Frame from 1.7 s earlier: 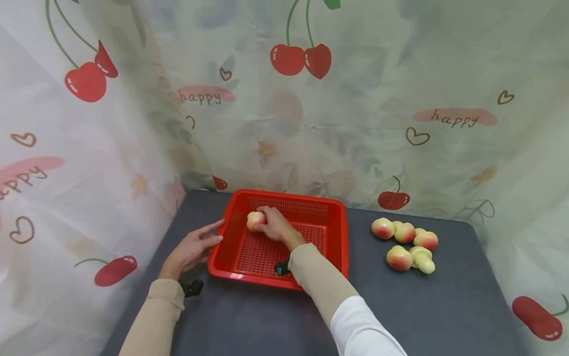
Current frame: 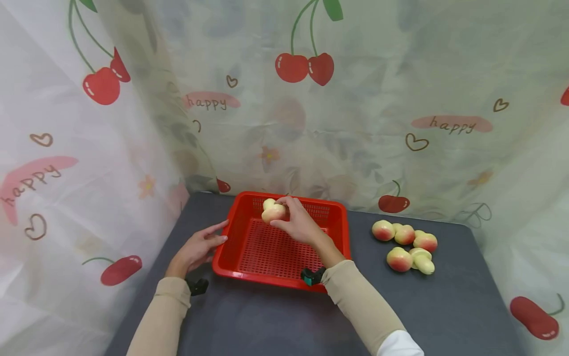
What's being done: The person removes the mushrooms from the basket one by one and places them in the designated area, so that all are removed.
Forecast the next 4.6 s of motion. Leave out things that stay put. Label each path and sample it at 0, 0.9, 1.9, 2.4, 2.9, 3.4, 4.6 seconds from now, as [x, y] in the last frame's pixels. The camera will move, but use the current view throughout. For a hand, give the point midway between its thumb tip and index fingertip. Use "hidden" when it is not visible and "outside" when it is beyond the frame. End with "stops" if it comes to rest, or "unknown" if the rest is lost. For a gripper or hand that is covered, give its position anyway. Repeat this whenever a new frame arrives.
yellow and pink toy mushroom: [273, 211] [313, 210] [361, 223] [366, 237] [367, 248] stops
right hand: [274, 212] [314, 211] [361, 223] [367, 234] [366, 245] stops

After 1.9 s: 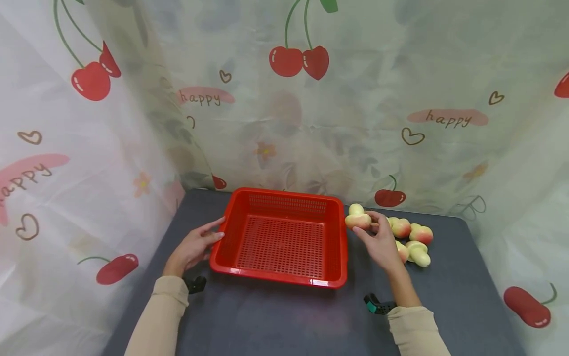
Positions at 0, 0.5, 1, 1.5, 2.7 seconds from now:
yellow and pink toy mushroom: [357, 218] [362, 232] [364, 243] stops
right hand: [357, 218] [364, 229] [363, 240] stops

